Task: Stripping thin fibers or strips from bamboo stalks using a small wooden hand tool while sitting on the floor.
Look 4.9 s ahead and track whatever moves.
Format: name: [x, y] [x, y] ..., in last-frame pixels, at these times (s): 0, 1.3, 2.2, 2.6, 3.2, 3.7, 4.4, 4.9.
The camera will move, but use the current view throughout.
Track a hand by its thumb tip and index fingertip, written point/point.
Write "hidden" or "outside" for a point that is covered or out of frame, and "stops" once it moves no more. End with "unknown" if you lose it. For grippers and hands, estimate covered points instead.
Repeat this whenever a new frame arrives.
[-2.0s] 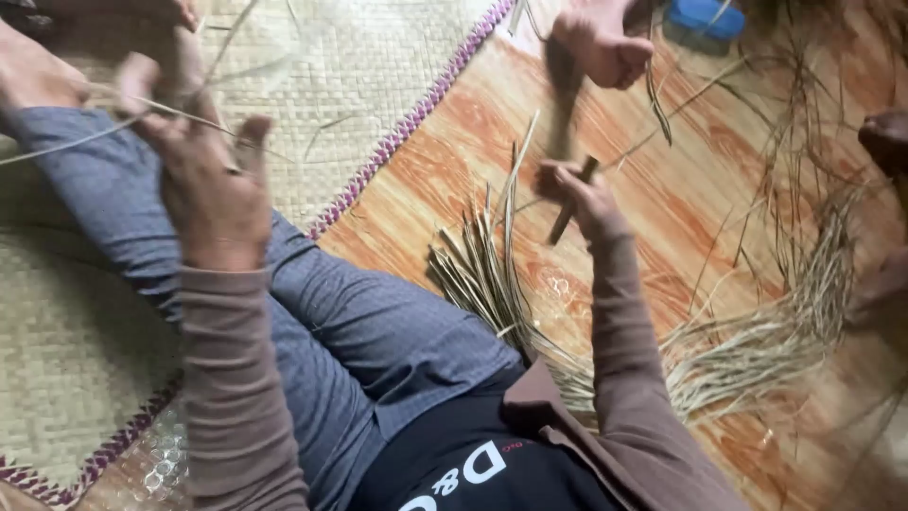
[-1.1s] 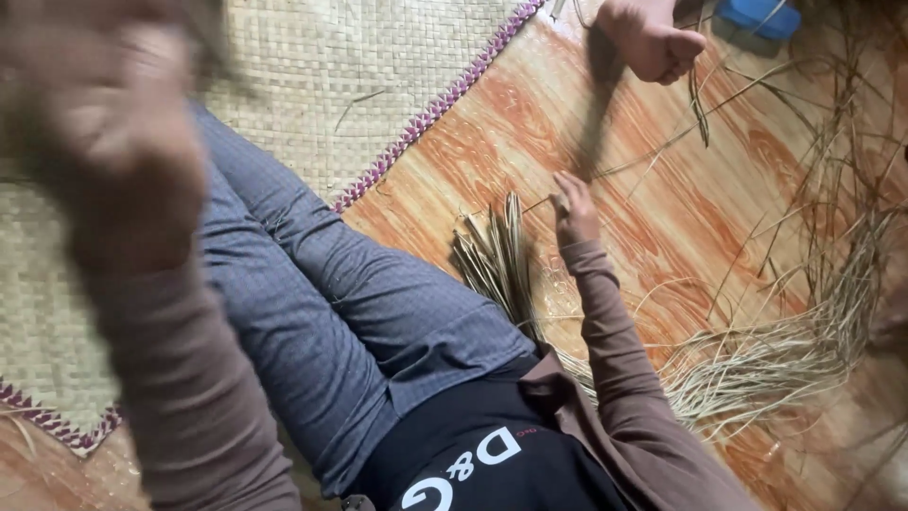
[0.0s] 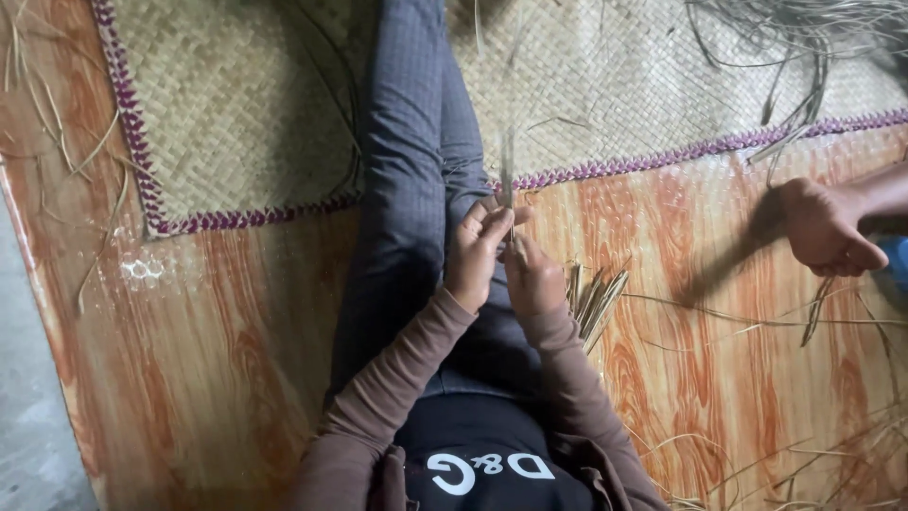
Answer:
flat wooden hand tool: [518, 251] [554, 282] [560, 255] [519, 235] [517, 227] [562, 194] [535, 204] [538, 206]
long pale bamboo strip: [506, 170] [487, 170] [526, 172] [566, 146] [521, 152] [466, 284] [506, 199] [514, 138]
left hand: [509, 212]/[511, 198] [533, 231]/[535, 246] [504, 231]/[501, 251] [494, 254]/[493, 254] [505, 249]/[502, 260] [443, 316]/[443, 328] [501, 222]/[509, 208] [520, 232]/[510, 251]
right hand: [508, 248]/[508, 236] [550, 243]/[531, 260] [565, 229]/[538, 216] [516, 223]/[525, 223] [514, 213]/[522, 229] [556, 176]/[558, 176] [519, 195]/[526, 215] [519, 194]/[533, 219]

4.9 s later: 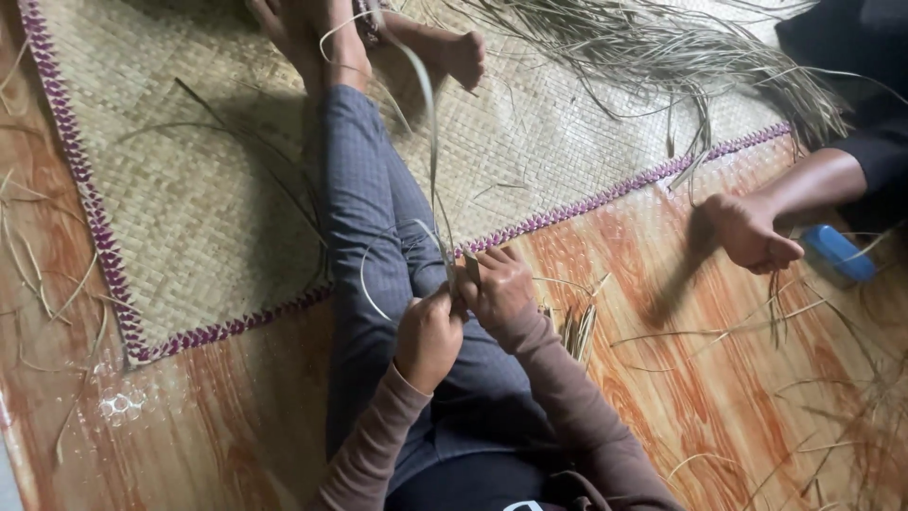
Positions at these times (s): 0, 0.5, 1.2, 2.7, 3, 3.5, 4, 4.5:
flat wooden hand tool: [472, 273] [477, 259] [481, 278] [502, 299] [491, 276] [548, 257] [555, 246] [461, 310]
long pale bamboo strip: [440, 220] [419, 280] [365, 274] [428, 278] [442, 280] [430, 281] [393, 292] [445, 280]
left hand: [465, 298]/[461, 316] [454, 336]/[446, 370] [396, 318]/[403, 301] [451, 320]/[444, 334] [457, 319]/[445, 341] [455, 324]/[438, 339] [413, 330]/[401, 350] [439, 328]/[437, 343]
right hand: [453, 266]/[473, 284] [460, 236]/[472, 254] [471, 251]/[481, 259] [505, 268]/[486, 280] [475, 251]/[482, 268] [558, 228]/[540, 249] [549, 218]/[542, 250] [451, 297]/[455, 310]

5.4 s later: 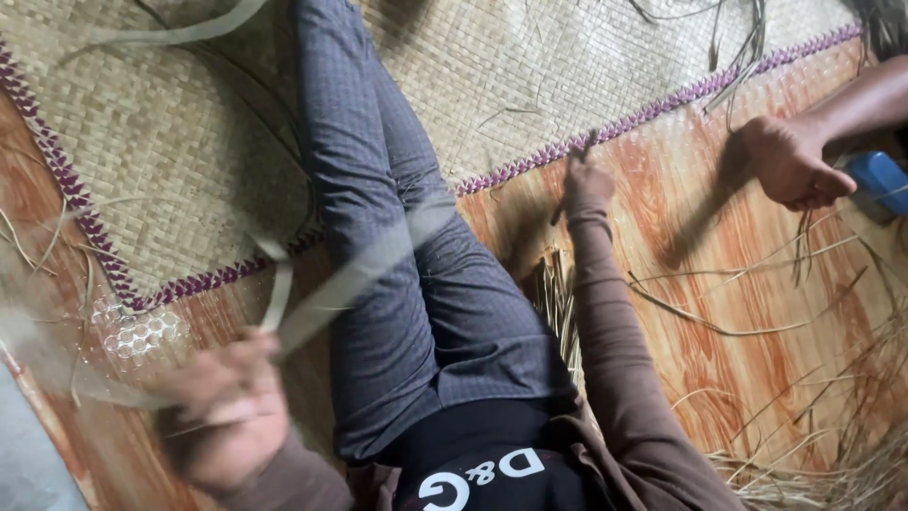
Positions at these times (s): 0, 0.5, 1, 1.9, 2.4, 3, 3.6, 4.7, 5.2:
flat wooden hand tool: [573, 179] [531, 213] [468, 265] [532, 255] [504, 284] [575, 272] [802, 335] [491, 237] [600, 207]
long pale bamboo strip: [291, 334] [375, 177] [414, 179] [419, 207] [474, 164] [445, 162] [481, 145] [484, 164] [487, 232]
left hand: [198, 381]/[212, 408] [445, 236]/[446, 238] [445, 233]/[429, 253] [414, 183]/[410, 191] [490, 246]/[472, 255] [459, 228]/[448, 235] [462, 218]/[459, 212] [476, 256]/[480, 264] [478, 252]/[473, 265]
right hand: [580, 165]/[577, 144] [530, 211]/[517, 202] [464, 229]/[458, 255] [534, 242]/[528, 269] [506, 243]/[497, 269] [587, 260]/[578, 283] [850, 365]/[876, 295] [479, 223]/[495, 238] [608, 169]/[608, 177]

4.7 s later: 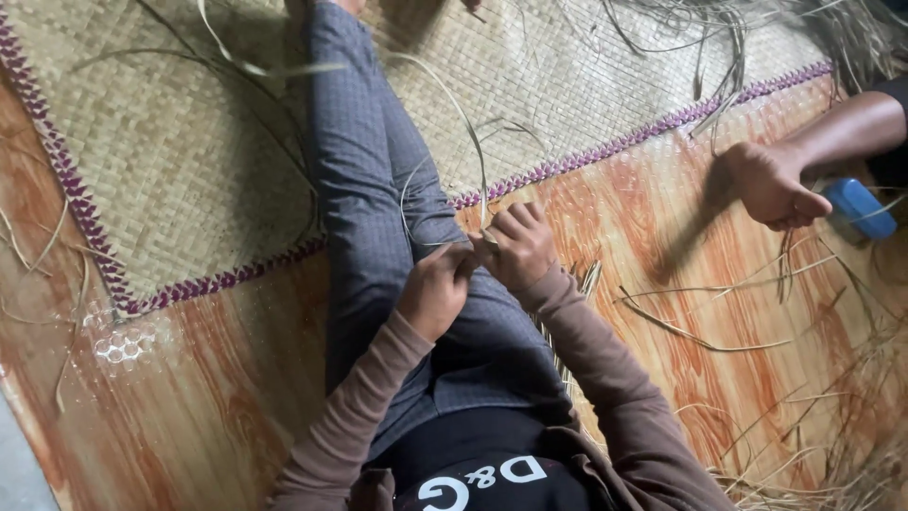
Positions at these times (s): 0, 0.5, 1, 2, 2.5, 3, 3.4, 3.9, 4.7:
flat wooden hand tool: [487, 241] [593, 214] [480, 244] [520, 202] [454, 249] [477, 250] [515, 208] [460, 243] [522, 205]
long pale bamboo strip: [481, 170] [483, 236] [530, 173] [385, 330] [340, 313] [363, 314] [392, 322] [281, 338] [304, 354]
left hand: [472, 260]/[477, 268] [474, 256]/[470, 269] [468, 268]/[467, 278] [297, 418]/[298, 443] [433, 289]/[417, 251] [444, 293]/[444, 315] [326, 378]/[344, 394] [439, 271]/[436, 271] [410, 315]/[411, 333]
right hand: [475, 228]/[491, 243] [600, 177]/[600, 185] [470, 236]/[483, 242] [507, 171]/[518, 198] [448, 240]/[466, 255] [449, 226]/[474, 248] [493, 181]/[517, 206] [443, 236]/[462, 252] [504, 174]/[504, 189]

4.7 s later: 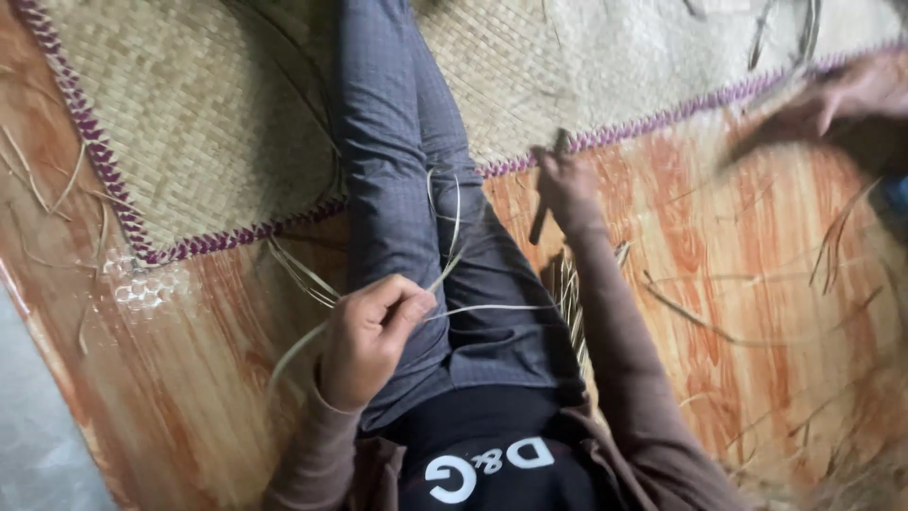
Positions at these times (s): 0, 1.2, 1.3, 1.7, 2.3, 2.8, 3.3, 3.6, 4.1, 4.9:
flat wooden hand tool: [548, 187] [522, 336] [520, 334] [547, 265] [536, 277] [543, 268] [537, 266] [538, 266] [532, 258] [533, 248]
long pale bamboo strip: [319, 331] [356, 287] stops
left hand: [432, 298]/[431, 316] [531, 270]/[531, 268] [530, 272]/[528, 267] [483, 208]/[479, 206] [504, 219]/[502, 215] [512, 237]/[509, 243] [515, 238]/[516, 236] [513, 242]/[515, 233] [505, 232]/[506, 236] [504, 223]/[507, 230]
right hand: [532, 152]/[529, 168] [484, 337]/[509, 315] [488, 336]/[509, 316] [524, 248]/[514, 243] [524, 250]/[515, 255] [520, 251]/[515, 254] [522, 244]/[512, 256] [523, 240]/[513, 257] [511, 247]/[504, 252] [511, 236]/[506, 238]

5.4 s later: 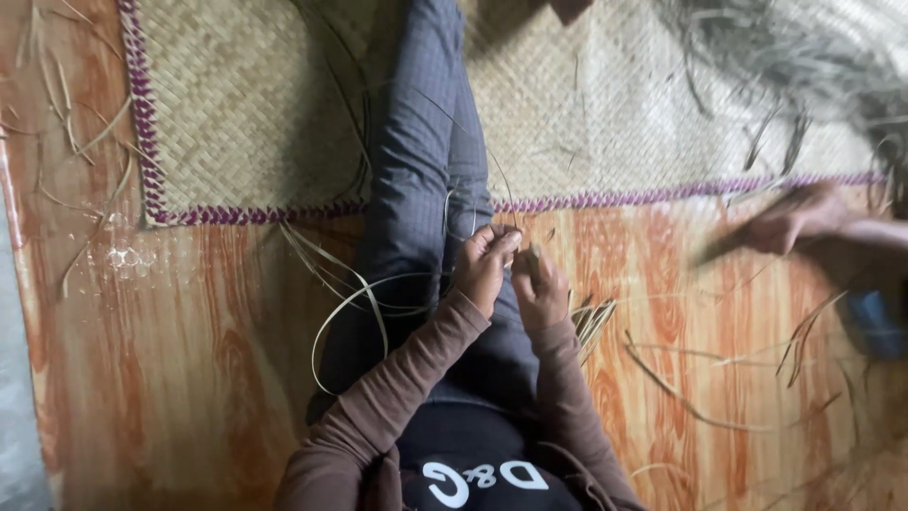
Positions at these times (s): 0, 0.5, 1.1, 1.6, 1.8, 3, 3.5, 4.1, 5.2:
flat wooden hand tool: [536, 273] [532, 331] [552, 313] [570, 298] [572, 304] [554, 271] [567, 254] [589, 216] [538, 257]
long pale bamboo strip: [366, 290] [353, 296] [346, 245] [376, 263] [362, 217] [428, 238] [415, 227] [415, 230] [332, 245]
left hand: [518, 238]/[522, 235] [499, 187]/[505, 181] [467, 107]/[474, 107] [558, 278]/[567, 267] [556, 285]/[550, 281] [548, 272]/[542, 275] [544, 271]/[535, 274] [536, 280]/[527, 284] [522, 257]/[520, 253]
right hand: [516, 261]/[517, 260] [514, 334]/[518, 335] [597, 406]/[580, 419] [560, 298]/[567, 295] [557, 302]/[566, 296] [558, 243]/[549, 256] [579, 208]/[570, 232] [603, 180]/[599, 190] [531, 255]/[522, 279]

